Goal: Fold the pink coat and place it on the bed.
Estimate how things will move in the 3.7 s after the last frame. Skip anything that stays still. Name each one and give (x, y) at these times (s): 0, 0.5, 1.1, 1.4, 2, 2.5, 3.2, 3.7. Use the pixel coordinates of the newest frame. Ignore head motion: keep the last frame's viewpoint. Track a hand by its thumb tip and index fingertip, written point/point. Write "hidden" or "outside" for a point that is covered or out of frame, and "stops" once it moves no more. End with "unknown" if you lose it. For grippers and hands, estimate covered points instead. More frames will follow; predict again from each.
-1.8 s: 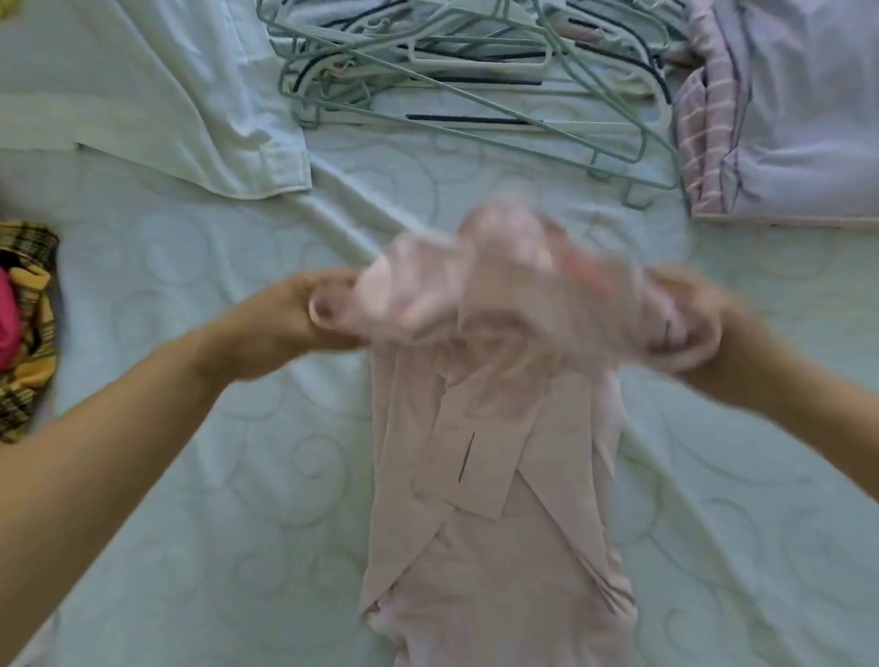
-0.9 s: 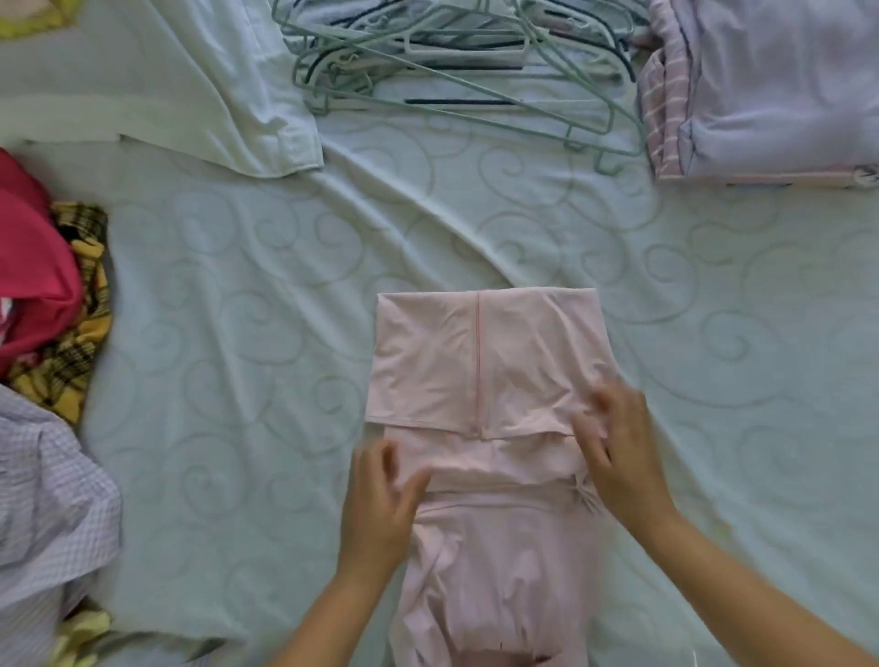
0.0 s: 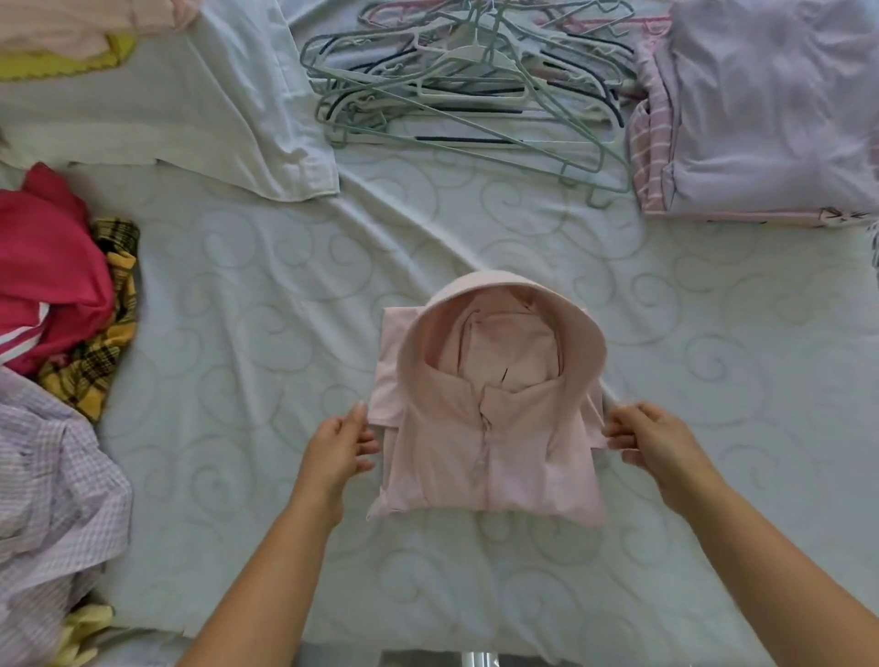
pink hooded coat: (490, 413) (490, 409) (495, 431) (487, 388) (491, 363) (485, 364) (488, 363) (724, 240)
left hand: (362, 403)/(369, 423) (420, 323)/(427, 349) (353, 444)/(391, 433) (364, 318)/(368, 336) (405, 328)/(379, 315) (475, 344)/(456, 296) (429, 301)/(417, 338) (664, 203)/(623, 211)
right hand: (611, 407)/(605, 417) (591, 337)/(554, 376) (646, 466)/(614, 460) (600, 314)/(596, 353) (583, 330)/(591, 307) (514, 340)/(538, 303) (561, 308)/(554, 326) (784, 229)/(771, 225)

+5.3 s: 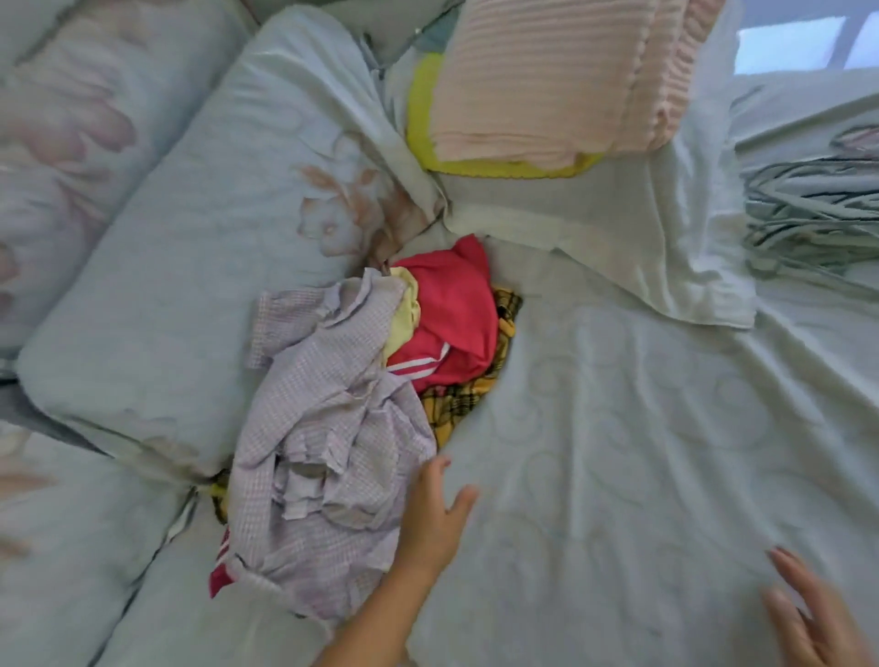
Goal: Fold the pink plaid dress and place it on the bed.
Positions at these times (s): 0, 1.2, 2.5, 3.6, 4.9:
pink plaid dress: (330, 447) outside hidden hidden hidden
left hand: (472, 481)/(449, 454) (614, 541)/(610, 578) unknown

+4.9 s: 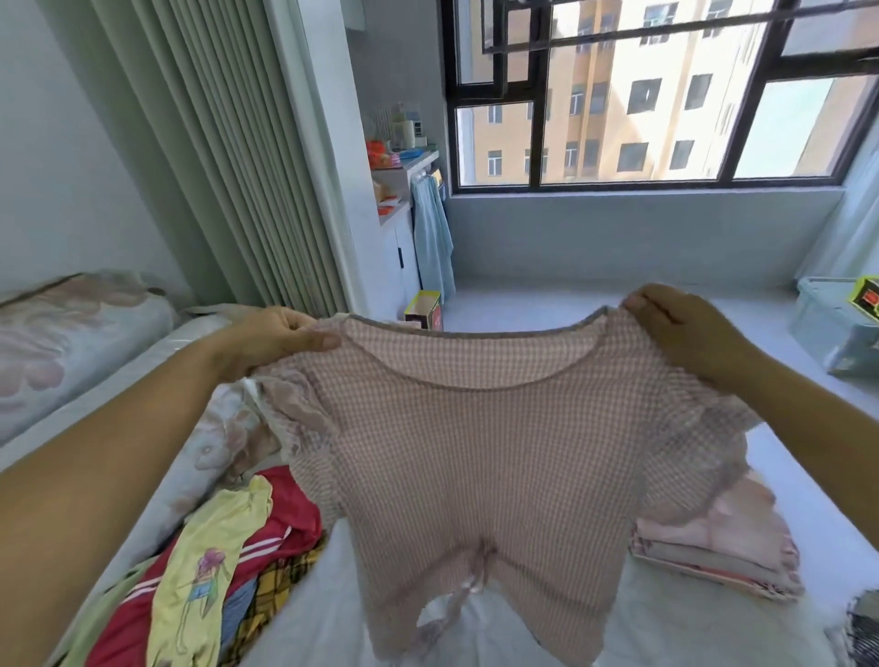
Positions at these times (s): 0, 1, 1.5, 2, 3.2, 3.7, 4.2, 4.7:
pink plaid dress: (488, 474) (476, 354) (471, 573) outside (475, 616) (505, 647) (505, 651) (511, 653)
left hand: (349, 343)/(333, 360) (355, 315)/(352, 318) (371, 637)/(337, 650) outside outside (464, 580)/(451, 543) (482, 639)/(478, 608) outside
right hand: (627, 297)/(621, 314) (635, 297)/(627, 310) outside outside (487, 598)/(472, 605) outside outside outside

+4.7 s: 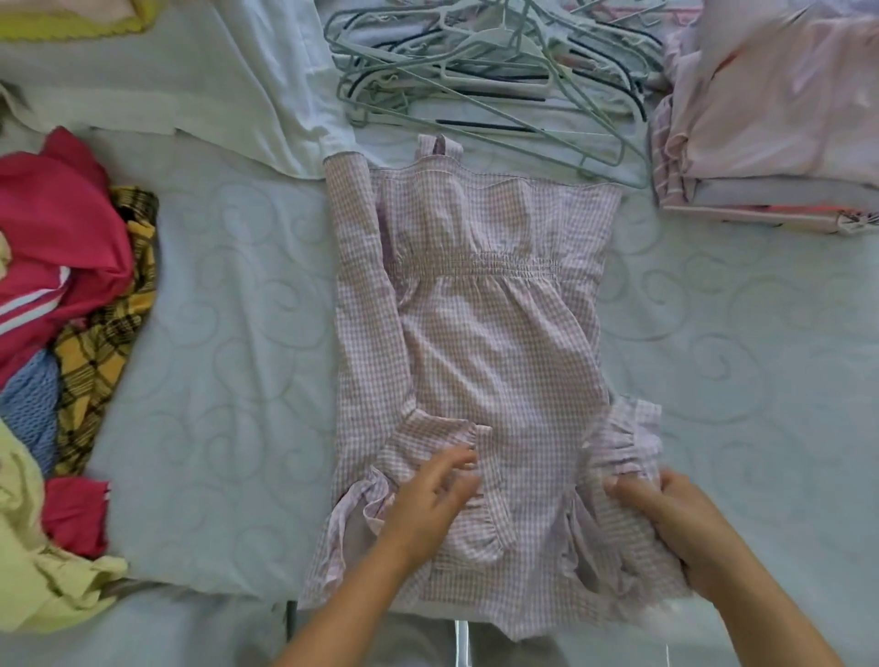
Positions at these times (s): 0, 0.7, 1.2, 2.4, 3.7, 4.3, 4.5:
pink plaid dress: (488, 392) (462, 387) (436, 397) (425, 266) (417, 356) (425, 374) (426, 376)
left hand: (485, 469)/(482, 451) (461, 503)/(459, 485) (396, 516)/(399, 512) (317, 221)/(331, 247) (363, 298)/(368, 281) (326, 293)/(323, 291) (332, 301)/(317, 266)
right hand: (601, 484)/(595, 482) (575, 234)/(583, 233) (457, 313)/(470, 270) (558, 211)/(523, 234) (513, 281)/(495, 285) (503, 309)/(504, 314) (486, 295)/(504, 292)

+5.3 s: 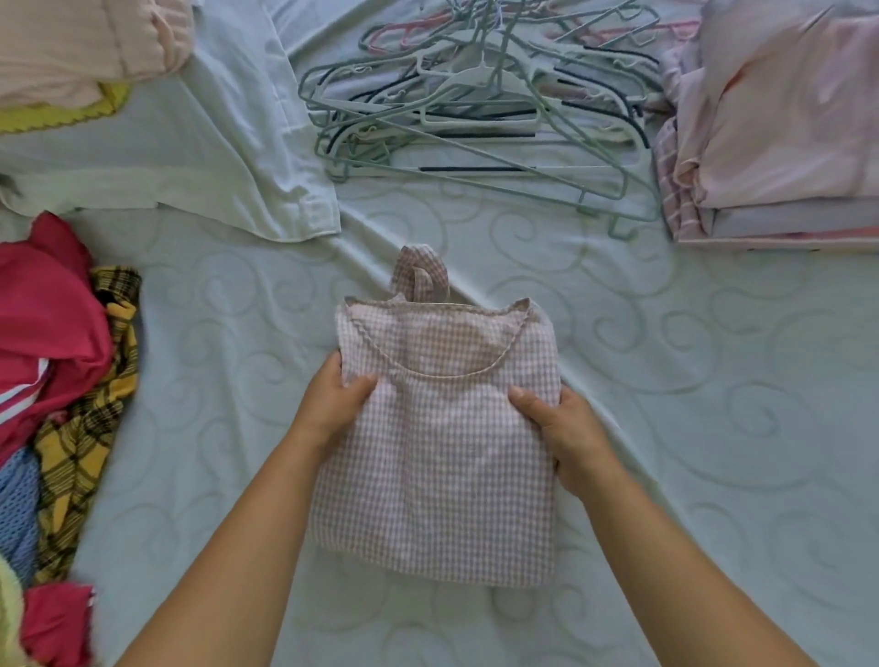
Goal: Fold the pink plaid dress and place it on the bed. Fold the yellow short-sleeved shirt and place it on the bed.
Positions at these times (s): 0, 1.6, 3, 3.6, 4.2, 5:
pink plaid dress: (439, 440) (742, 170) hidden hidden (792, 108) (792, 108)
yellow short-sleeved shirt: (11, 626) (11, 626) (11, 626) outside (377, 504) (411, 483)
left hand: (382, 365)/(370, 345) (869, 139)/(851, 70) (92, 459)/(70, 455) outside (233, 531)/(253, 518) (225, 535)/(205, 555)
right hand: (511, 386)/(514, 380) outside (417, 361)/(425, 386) (185, 427)/(233, 450) (436, 522)/(441, 545) (557, 627)/(570, 615)

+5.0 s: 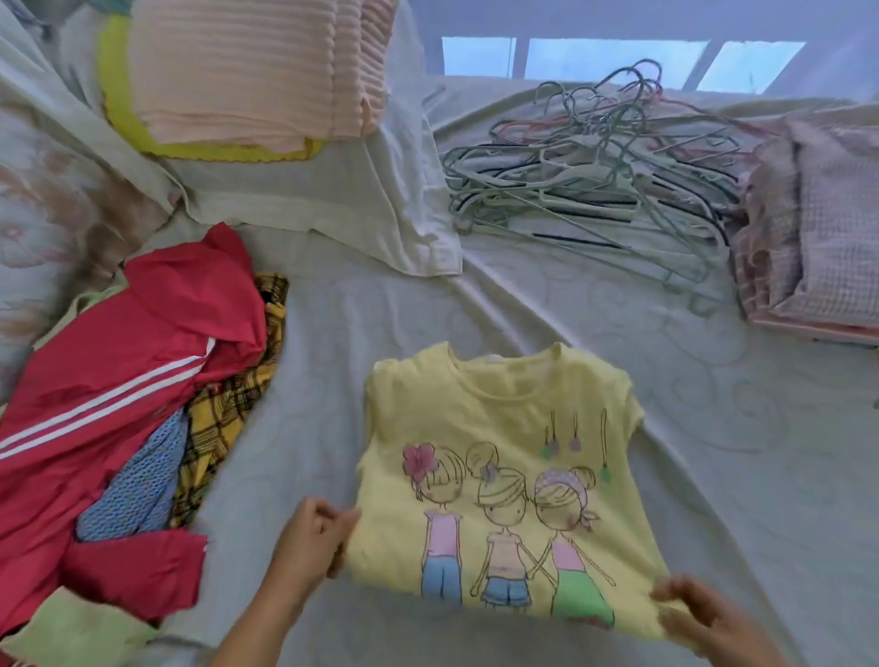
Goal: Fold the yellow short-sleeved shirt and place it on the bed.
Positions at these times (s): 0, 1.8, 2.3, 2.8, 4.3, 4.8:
yellow short-sleeved shirt: (501, 495) hidden (487, 431) (485, 450) (504, 427) (505, 432)

